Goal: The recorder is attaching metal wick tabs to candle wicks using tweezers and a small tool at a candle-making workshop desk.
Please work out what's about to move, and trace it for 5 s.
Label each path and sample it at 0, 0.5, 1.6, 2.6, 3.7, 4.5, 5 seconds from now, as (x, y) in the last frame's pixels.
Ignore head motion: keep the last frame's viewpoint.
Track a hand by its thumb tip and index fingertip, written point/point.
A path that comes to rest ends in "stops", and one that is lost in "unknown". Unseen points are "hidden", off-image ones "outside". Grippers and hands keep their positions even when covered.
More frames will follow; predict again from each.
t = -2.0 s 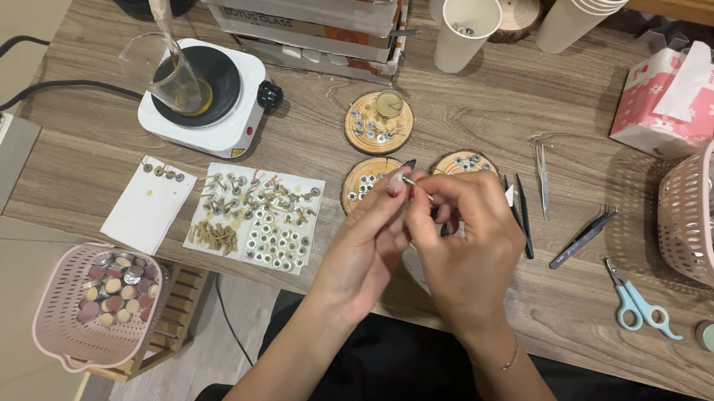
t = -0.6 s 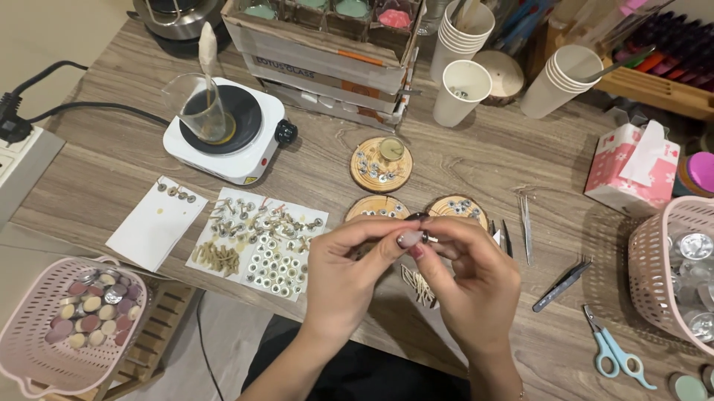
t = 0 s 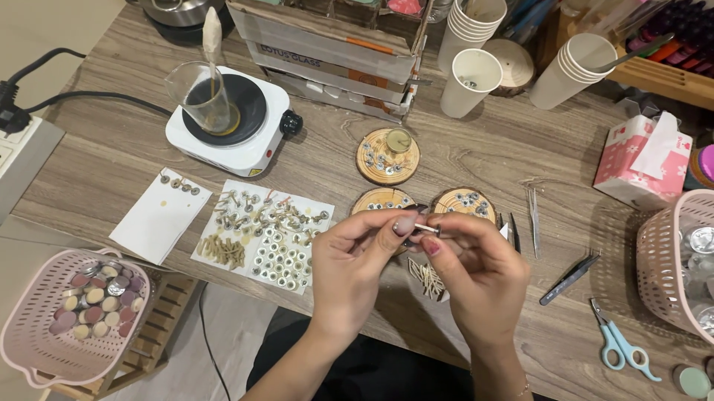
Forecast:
short wick with metal tab: (427, 228) (386, 171) (384, 154) hidden hidden hidden hidden
left hand: (402, 226)/(411, 213) (375, 175)/(380, 163) (374, 155)/(378, 145) (338, 221)/(350, 214) (426, 262)/(432, 235) (438, 263)/(439, 241) (421, 261)/(429, 249)
right hand: (433, 242)/(438, 221) (433, 255)/(450, 207) (462, 246)/(465, 219) (407, 203)/(410, 195) (449, 252)/(432, 245) (452, 258)/(433, 255) (562, 257)/(571, 252)

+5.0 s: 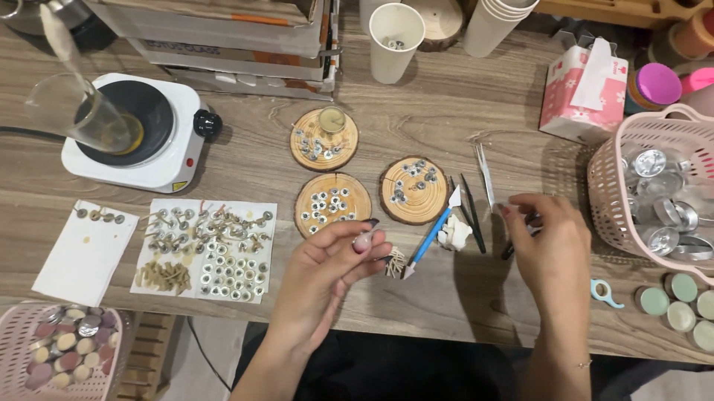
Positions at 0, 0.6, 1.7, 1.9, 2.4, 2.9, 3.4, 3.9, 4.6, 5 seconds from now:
short wick with metal tab: (368, 234) (381, 229) (367, 222) (368, 223) (376, 235) (381, 235) (355, 214) (360, 216) (367, 220) (398, 211)
silver straight tweezers: (484, 175) (488, 173) (417, 239) (414, 232) (419, 238) (423, 244) (404, 246) (394, 241) (393, 233) hidden
left hand: (360, 242)/(370, 227) (363, 233)/(384, 222) (343, 234)/(369, 213) (343, 233)/(372, 215) (353, 237)/(379, 221) (364, 239)/(391, 238) (334, 217)/(368, 213) (342, 226)/(359, 222) (350, 226)/(361, 214) (389, 222)/(393, 199)
right hand: (509, 207)/(518, 200) (482, 176)/(495, 174) (406, 245)/(408, 228) (407, 235)/(413, 218) (393, 251)/(398, 223) (395, 243)/(398, 227) (405, 259)/(406, 245) (393, 250)/(399, 233) (392, 242)/(386, 235) (399, 228)/(398, 215)

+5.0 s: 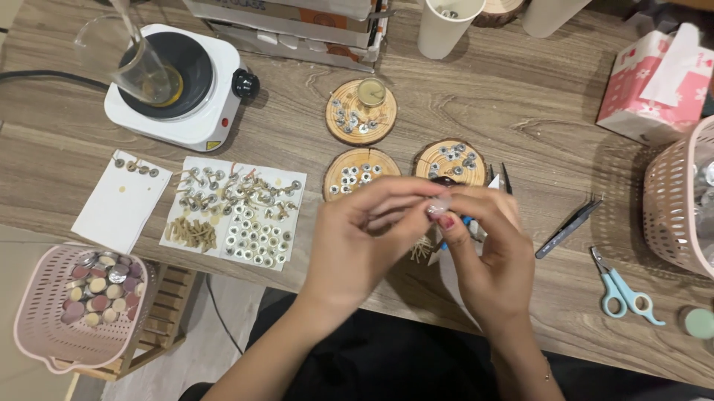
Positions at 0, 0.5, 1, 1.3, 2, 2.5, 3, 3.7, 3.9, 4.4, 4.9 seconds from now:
short wick with metal tab: (442, 202) (495, 202) (501, 209) (494, 209) (466, 197) (410, 199) (400, 198) (408, 195) (403, 196) (395, 197) (388, 196)
silver straight tweezers: hidden hidden hidden hidden (484, 216) (506, 200) (524, 188) stops
black curved tweezers: (567, 228) (567, 228) (567, 228) (567, 228) (567, 228) hidden hidden (562, 225) (488, 221) (440, 224) (432, 224)
left hand: (431, 213)/(438, 187) (501, 218)/(505, 187) (512, 225)/(525, 193) (507, 229)/(509, 194) (459, 207)/(463, 167) (398, 206)/(413, 189) (388, 208)/(402, 201) (386, 202)/(408, 188) (377, 203)/(403, 190) (370, 209)/(395, 185) (363, 210)/(389, 183)
right hand: (438, 219)/(437, 205) (484, 211)/(483, 194) (487, 222)/(482, 207) (493, 229)/(487, 218) (484, 233)/(476, 216) (544, 192)/(550, 183) (537, 227)/(553, 214) (561, 231)/(577, 215) (489, 248)/(491, 193) (442, 229)/(448, 210) (435, 231)/(442, 209)

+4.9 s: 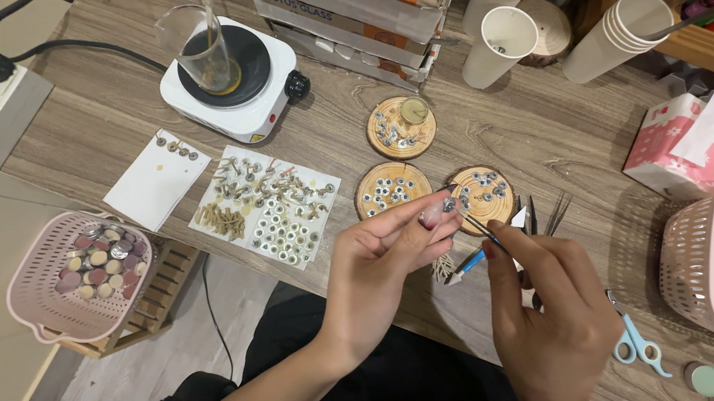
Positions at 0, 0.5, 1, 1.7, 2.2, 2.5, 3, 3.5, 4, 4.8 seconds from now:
short wick with metal tab: (448, 205) (449, 205) (446, 206) (445, 207) (445, 209) (446, 210) (439, 193) stops
black curved tweezers: (493, 237) (489, 238) (483, 238) (498, 245) (476, 238) (476, 239) (504, 240) (480, 217) (475, 214) (474, 214)
left hand: (428, 215)/(445, 193) (429, 215)/(442, 194) (426, 211)/(441, 197) (431, 208)/(444, 206) (429, 211)/(443, 205) (433, 213)/(443, 203) (424, 195)/(436, 189) (431, 199)/(444, 188) stops
right hand: (488, 244)/(502, 224) (483, 244)/(496, 223) (479, 245)/(492, 224) (479, 245)/(487, 228) (480, 249)/(472, 237) (482, 250)/(470, 239) (479, 239)/(492, 220) (471, 221)/(483, 212) (466, 220)/(481, 207) (466, 216)/(480, 204)

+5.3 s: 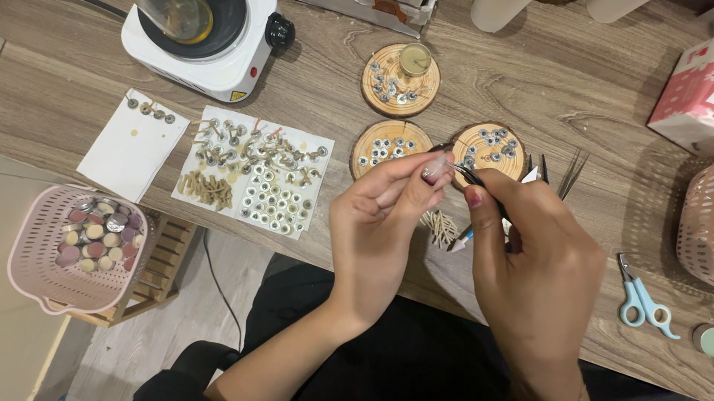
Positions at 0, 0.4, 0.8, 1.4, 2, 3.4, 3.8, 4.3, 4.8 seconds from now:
black curved tweezers: (489, 195) (487, 195) (480, 193) (491, 203) (492, 199) (503, 202) (500, 196) (498, 192) (489, 187)
right hand: (470, 189)/(485, 177) (466, 186)/(475, 171) (467, 185)/(474, 172) (469, 186)/(475, 178) (475, 195)/(490, 181) (467, 185)/(468, 170) (472, 186)/(464, 177) (467, 187)/(455, 178) (465, 187)/(450, 184)

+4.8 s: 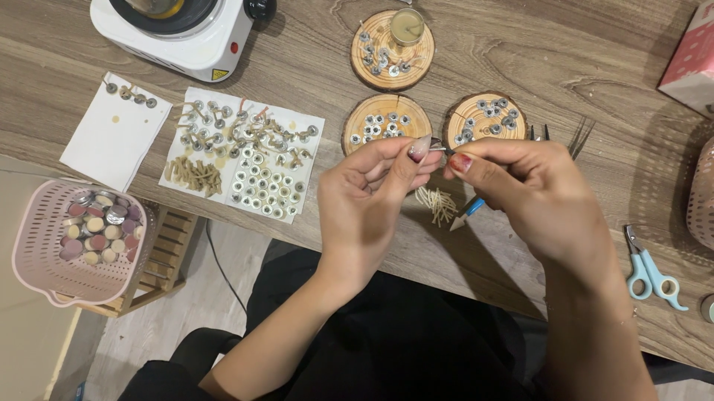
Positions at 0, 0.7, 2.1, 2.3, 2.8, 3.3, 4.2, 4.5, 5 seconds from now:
short wick with metal tab: (433, 146) (423, 137) (427, 207) (410, 190) (362, 157) (362, 166) (356, 161) (355, 152) (350, 148)
black curved tweezers: (488, 167) (486, 161) (475, 167) (465, 156) (434, 199) (414, 212) (381, 197) (385, 182) (387, 176)
left hand: (419, 151)/(426, 143) (401, 143)/(421, 136) (402, 194)/(412, 187) (377, 182)/(397, 163) (338, 172)/(355, 144) (335, 182)/(347, 152) (327, 173)/(356, 151) (329, 168)/(354, 148) (330, 160)/(351, 140)
right hand: (460, 168)/(445, 165) (479, 167)/(466, 148) (445, 201)/(428, 188) (423, 185)/(410, 173) (420, 211)/(437, 176) (398, 223)/(409, 183) (395, 210)/(390, 174) (393, 200)/(392, 163) (383, 195)/(382, 175)

